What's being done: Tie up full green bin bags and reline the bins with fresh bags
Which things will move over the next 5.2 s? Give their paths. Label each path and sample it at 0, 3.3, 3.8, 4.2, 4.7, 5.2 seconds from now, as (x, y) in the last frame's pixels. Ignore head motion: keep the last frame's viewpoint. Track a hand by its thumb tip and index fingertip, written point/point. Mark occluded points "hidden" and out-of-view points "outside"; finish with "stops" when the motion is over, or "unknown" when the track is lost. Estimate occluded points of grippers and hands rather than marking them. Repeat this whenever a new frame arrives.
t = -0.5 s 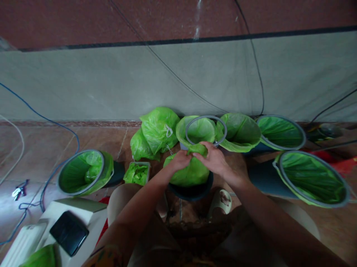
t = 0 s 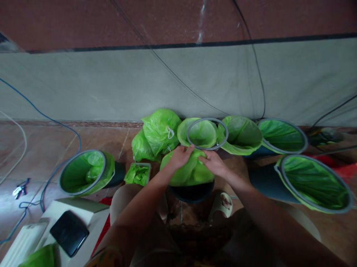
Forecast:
full green bin bag: (188, 168) (152, 162) stops
empty green bin bag: (137, 174) (107, 182) (137, 170) (167, 157) (194, 167) (198, 166)
left hand: (193, 146)/(191, 154) (153, 132)/(158, 127) unknown
right hand: (196, 158)/(196, 160) (132, 182)/(129, 179) unknown

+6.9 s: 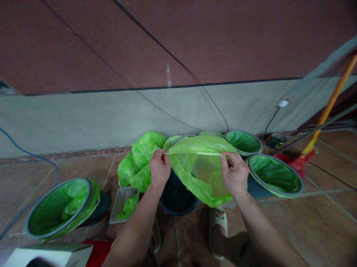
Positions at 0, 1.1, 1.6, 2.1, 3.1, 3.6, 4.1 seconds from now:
empty green bin bag: (202, 168) (247, 161) (222, 181) (233, 217) outside outside (235, 261)
left hand: (165, 155)/(168, 152) (168, 145)/(167, 142) (163, 167)/(165, 159) unknown
right hand: (225, 155)/(223, 154) outside (316, 255)/(292, 239) outside outside (289, 232)/(284, 213) (257, 237)/(248, 241)

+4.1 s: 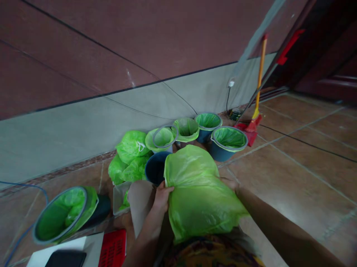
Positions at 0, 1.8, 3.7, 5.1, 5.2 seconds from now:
empty green bin bag: (200, 194) (151, 167) (170, 170) (163, 167) (164, 167)
left hand: (175, 190)/(173, 181) (107, 161)/(105, 164) (157, 156)/(158, 154) (148, 166)/(148, 162) (150, 163)/(148, 160)
right hand: (213, 178)/(210, 183) (180, 144)/(183, 144) (168, 161)/(168, 161) (173, 155)/(174, 150) (172, 154)/(173, 151)

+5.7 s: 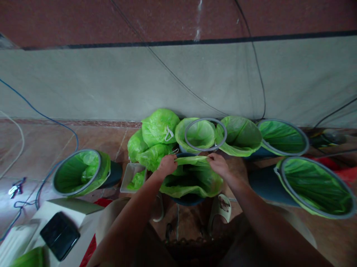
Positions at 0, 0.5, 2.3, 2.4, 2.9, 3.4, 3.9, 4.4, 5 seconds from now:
empty green bin bag: (191, 177) (190, 179) (190, 181) (190, 181) (193, 183) (195, 182) (197, 185) (199, 181) (198, 189)
left hand: (175, 162)/(175, 162) (175, 162)/(175, 161) (181, 160)/(181, 163) (179, 159)/(178, 162) (183, 161)/(183, 163) (179, 159)/(180, 161) (186, 162)/(186, 165) (179, 158)/(179, 160) (183, 159)/(184, 161)
right hand: (209, 159)/(205, 161) (207, 164)/(202, 157) (199, 161)/(196, 161) (202, 159)/(198, 159) (198, 166)/(194, 158) (205, 159)/(202, 158) (195, 165)/(192, 156) (208, 156)/(205, 155) (197, 165)/(194, 155)

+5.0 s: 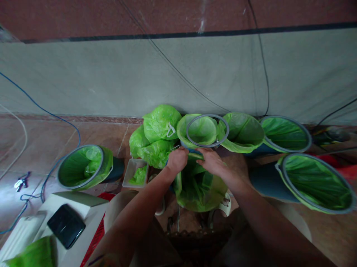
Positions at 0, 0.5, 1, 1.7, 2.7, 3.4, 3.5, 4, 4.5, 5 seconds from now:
empty green bin bag: (200, 184) (201, 180) (197, 181) (202, 173) (203, 178) (202, 177) (202, 175) (208, 172) (207, 174) (198, 179)
left hand: (185, 155)/(186, 156) (180, 154)/(182, 155) (181, 153)/(183, 154) (173, 152)/(176, 152) (184, 151)/(187, 152) (183, 152)/(184, 154) (180, 153)/(182, 155) (175, 153)/(176, 153) (185, 167)/(185, 169) (172, 154)/(174, 156)
right hand: (198, 161)/(196, 151) (209, 154)/(206, 154) unknown

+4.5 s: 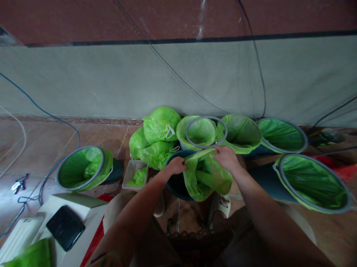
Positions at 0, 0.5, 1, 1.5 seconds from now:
empty green bin bag: (206, 174) (198, 180) (189, 182) (192, 180)
left hand: (184, 167)/(185, 169) (172, 155)/(174, 157) (191, 158)/(194, 153) (182, 157)/(183, 160)
right hand: (216, 151)/(213, 151) (211, 158)/(212, 162) (196, 159)/(194, 156) (207, 162)/(206, 164)

